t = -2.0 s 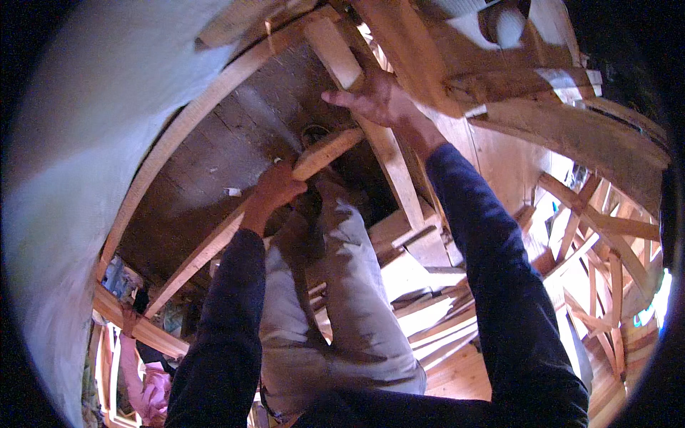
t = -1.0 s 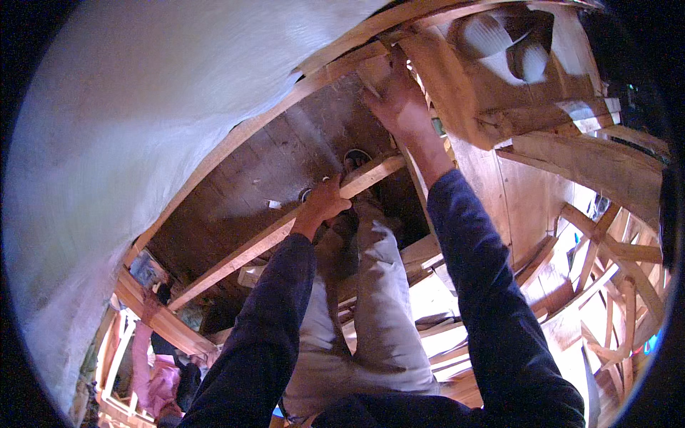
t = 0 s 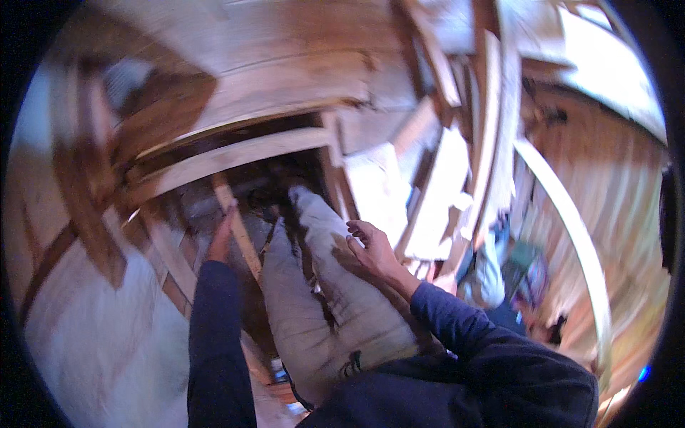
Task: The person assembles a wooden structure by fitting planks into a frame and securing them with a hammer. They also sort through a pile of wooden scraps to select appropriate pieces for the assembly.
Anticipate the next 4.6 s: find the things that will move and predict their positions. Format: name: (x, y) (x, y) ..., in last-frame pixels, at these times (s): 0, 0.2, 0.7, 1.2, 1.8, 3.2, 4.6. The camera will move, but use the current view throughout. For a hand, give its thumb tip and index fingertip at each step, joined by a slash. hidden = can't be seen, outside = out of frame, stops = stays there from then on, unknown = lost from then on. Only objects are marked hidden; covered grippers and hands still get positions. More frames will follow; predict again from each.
hammer with wooden handle: hidden (422, 275) (402, 295) (395, 293) (420, 290) (131, 185) (302, 190)
short thick wooden beam: (227, 156) (227, 156) (227, 156) (227, 156) (227, 156) (203, 151) (211, 158)
long narrow wooden plank: (246, 246) (243, 245) (234, 248) (240, 254) (257, 266) (269, 332) (243, 207)
left hand: (235, 204)/(234, 209) (224, 198)/(232, 202) (218, 191)/(217, 199) (220, 195)/(211, 198) (213, 179)/(215, 179) (226, 156)/(229, 155) (223, 153)/(216, 152)
right hand: (350, 238)/(351, 225) (390, 266)/(391, 261) (390, 307)/(393, 308) (386, 302)/(393, 296) (420, 299)/(419, 297) (150, 184)/(157, 164) (307, 198)/(313, 202)

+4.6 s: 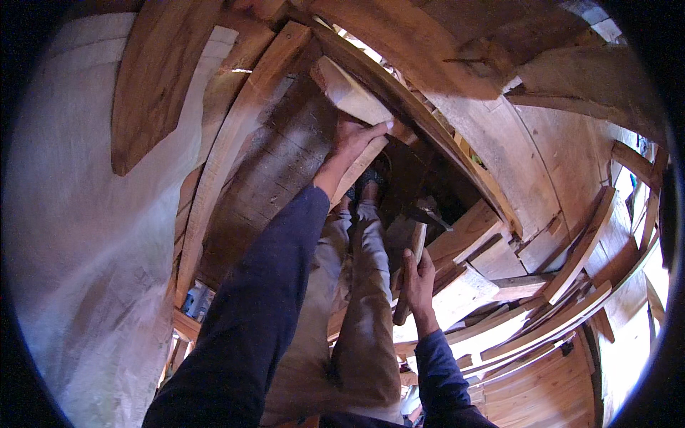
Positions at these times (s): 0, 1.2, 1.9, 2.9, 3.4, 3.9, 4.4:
hammer with wooden handle: (417, 242) (426, 271) (432, 267) (277, 204) (273, 197) (283, 145) (277, 185)
short thick wooden beam: (369, 109) (390, 132) (388, 139) (387, 140) (392, 137) (387, 138) (392, 130)
long narrow wooden plank: (345, 184) (356, 178) (367, 167) (288, 245) (289, 245) (286, 247) (295, 241)
left hand: (389, 123)/(378, 109) (348, 108)/(354, 102) (344, 117)/(352, 109) (387, 139)/(386, 129) (395, 139)/(395, 137) (394, 138)/(381, 137) (397, 142)/(395, 144)
right hand: (409, 250)/(406, 254) (414, 280)/(409, 282) (420, 273)/(417, 279) (316, 230)/(289, 200) (298, 197)/(272, 171) (311, 173)/(309, 153) (302, 188)/(294, 165)

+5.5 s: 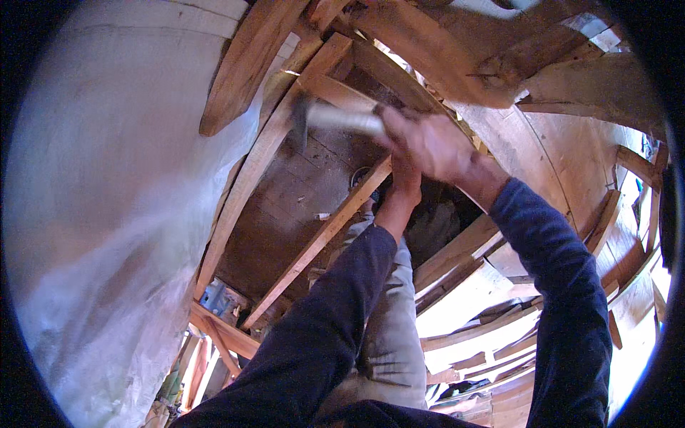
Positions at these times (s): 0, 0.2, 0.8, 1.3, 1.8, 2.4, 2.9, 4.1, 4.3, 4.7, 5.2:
hammer with wooden handle: (340, 121) (299, 152) (316, 122) (308, 119) (486, 236) (511, 257) (498, 270) (318, 175) (326, 152) (324, 171) (366, 188)
short thick wooden beam: (369, 107) (376, 119) (359, 105) (349, 99) (421, 149) (415, 148) (390, 161) (395, 147) stops
long narrow wooden plank: (324, 233) (321, 236) (323, 236) (322, 236) (365, 195) (385, 168) (400, 148) (318, 240) (320, 237) (323, 237) (332, 228)
left hand: (432, 147)/(404, 135) (420, 147)/(400, 134) (427, 156)/(420, 139) (420, 157)/(413, 135) (404, 131)/(407, 125) (397, 122)/(396, 117) (386, 145)/(383, 143) (410, 186)/(375, 169) (409, 178)/(369, 163) (410, 180)/(390, 167) (413, 161)/(407, 155)
right hand: (372, 147)/(376, 124) (363, 158)/(372, 137) (375, 125)/(380, 112) (356, 131)/(366, 118) (472, 254)/(479, 248) (494, 267)/(491, 270) (482, 285)/(472, 290) (355, 192)/(350, 167) (349, 182)/(351, 160) (349, 188)/(349, 168) (390, 233)/(399, 210)

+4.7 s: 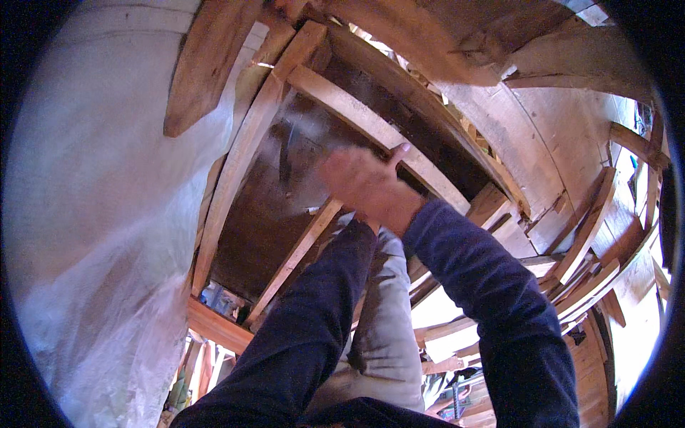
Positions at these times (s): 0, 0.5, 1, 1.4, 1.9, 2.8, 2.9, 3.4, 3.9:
hammer with wooden handle: (308, 163) (351, 177) (411, 254) (408, 219) (406, 216) (456, 221) (454, 226) (410, 217) (305, 146)
short thick wooden beam: (385, 135) (381, 135) (380, 139) (386, 142) (403, 147) (403, 141) (400, 142) (392, 132) (396, 124)
long narrow wooden plank: (314, 230) (323, 221) (334, 200) (395, 130) (348, 226) (332, 225) (330, 225) (320, 225) (308, 230)
left hand: (399, 166)/(378, 154) (401, 146)/(395, 141) (391, 148)/(386, 137) (388, 141)/(387, 131) (388, 131)/(391, 123) (396, 129)/(397, 124) (397, 133)/(399, 126) (421, 150)/(408, 132) (419, 169)/(393, 153)
right hand: (335, 178)/(334, 157) (380, 223)/(388, 198) (407, 277)/(406, 277) (402, 219)/(398, 215) (396, 223)/(392, 219) (456, 222)/(445, 213) (451, 235)/(440, 226) (423, 272)/(431, 232) (352, 172)/(341, 137)

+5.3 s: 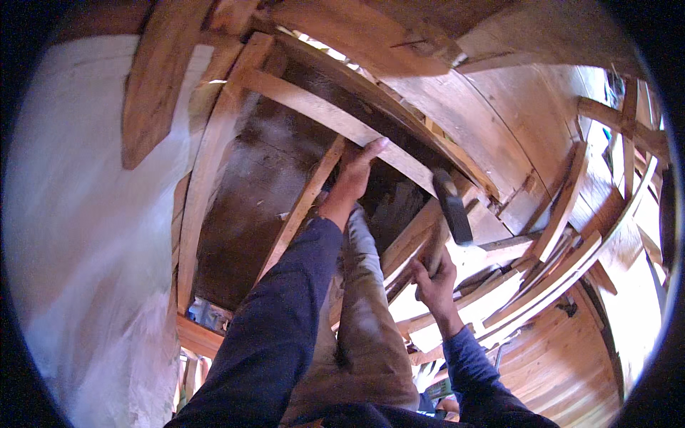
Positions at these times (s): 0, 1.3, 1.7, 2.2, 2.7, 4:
hammer with wooden handle: (441, 231) (392, 206) (394, 211) (379, 214) (387, 212) (274, 127)
short thick wooden beam: (349, 127) (378, 139) (375, 140) (358, 126) stops
long narrow wooden plank: (299, 213) hidden hidden (314, 184) (312, 201) hidden
left hand: (384, 142)/(376, 131) (370, 138)/(367, 129) (370, 153)/(363, 142) (354, 150)/(339, 129) (361, 148)/(346, 138) (341, 165)/(336, 153)
right hand: (412, 261)/(419, 251) (376, 222)/(386, 216) (379, 231)/(386, 223) (375, 243)/(379, 236) (384, 246)/(388, 239) (303, 164)/(308, 147)

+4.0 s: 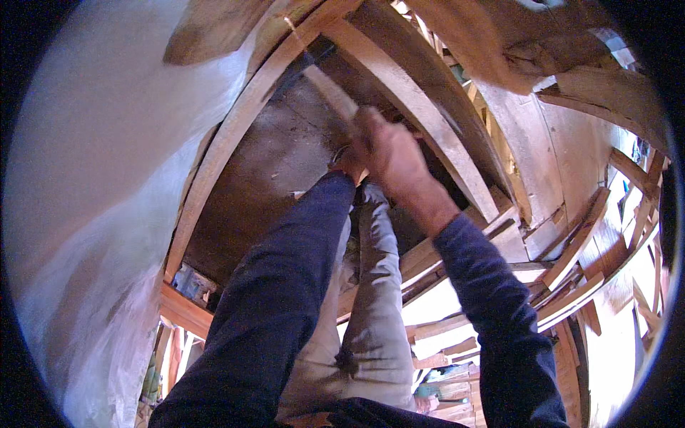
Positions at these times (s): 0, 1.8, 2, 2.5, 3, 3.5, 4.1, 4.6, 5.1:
hammer with wooden handle: (332, 94) (465, 248) (448, 247) (456, 232) (430, 236) (460, 237) (427, 239) (415, 224) (391, 152)
left hand: (381, 154)/(376, 140) (406, 131)/(384, 138) (404, 130)/(383, 132) (411, 132)/(385, 133) (407, 130)/(387, 133) (418, 122)/(400, 116) (407, 119)/(390, 109) (393, 113)/(376, 110) (405, 117)/(379, 114)
right hand: (357, 144)/(365, 127) (467, 277)/(475, 264) (459, 275)/(467, 261) (465, 264)/(470, 246) (433, 267)/(442, 251) (456, 270)/(467, 251) (420, 264)/(421, 261) (405, 237)/(402, 242) (414, 129)/(397, 120)

